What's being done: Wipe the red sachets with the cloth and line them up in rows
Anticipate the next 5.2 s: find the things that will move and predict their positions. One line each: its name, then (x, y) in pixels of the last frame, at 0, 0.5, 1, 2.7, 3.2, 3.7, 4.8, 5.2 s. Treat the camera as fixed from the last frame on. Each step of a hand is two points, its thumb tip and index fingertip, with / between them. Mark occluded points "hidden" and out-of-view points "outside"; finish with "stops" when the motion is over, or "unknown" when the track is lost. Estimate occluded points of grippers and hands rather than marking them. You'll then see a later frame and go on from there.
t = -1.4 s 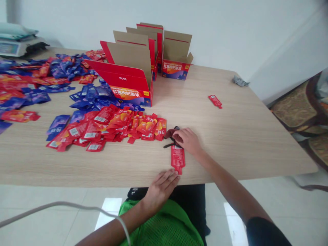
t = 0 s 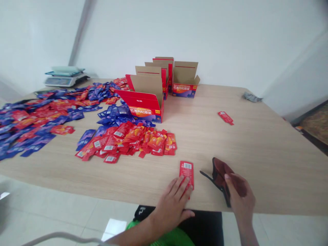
dark brown cloth: (223, 178) (225, 178) (223, 176) hidden hidden hidden (191, 177) (209, 152)
red sachet: (187, 174) (173, 181) (149, 135) (151, 136) stops
red sachet: (225, 118) (225, 118) (225, 118) (225, 118) (227, 116) (215, 150) (198, 170) (196, 176)
left hand: (195, 217)/(194, 187) (165, 190)/(174, 179) (145, 143)/(154, 139) (229, 136)/(226, 135) (236, 127)/(229, 120) (218, 169)/(216, 161) (188, 210)/(195, 201) (187, 210)/(196, 201)

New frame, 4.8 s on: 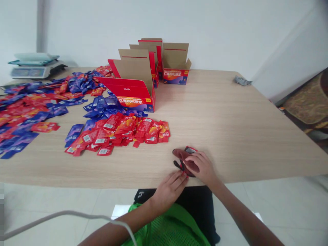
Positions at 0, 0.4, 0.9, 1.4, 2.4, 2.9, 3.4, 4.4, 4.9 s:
dark brown cloth: (184, 161) (201, 134) (186, 143) (184, 150) (227, 147) (227, 148) (227, 148) (219, 92) (200, 77)
red sachet: (190, 154) (188, 160) (188, 162) (189, 155) (187, 171) (133, 140) (135, 127) (137, 123) (137, 123)
left hand: (182, 189)/(189, 180) (182, 189)/(189, 181) (182, 187)/(189, 180) (182, 186)/(189, 181) (187, 192)/(188, 186) (128, 140)/(134, 135) (134, 138)/(138, 133) unknown
right hand: (187, 162)/(186, 161) (200, 138)/(200, 136) (187, 151)/(185, 149) (187, 163)/(185, 161) (226, 149)/(233, 151) unknown

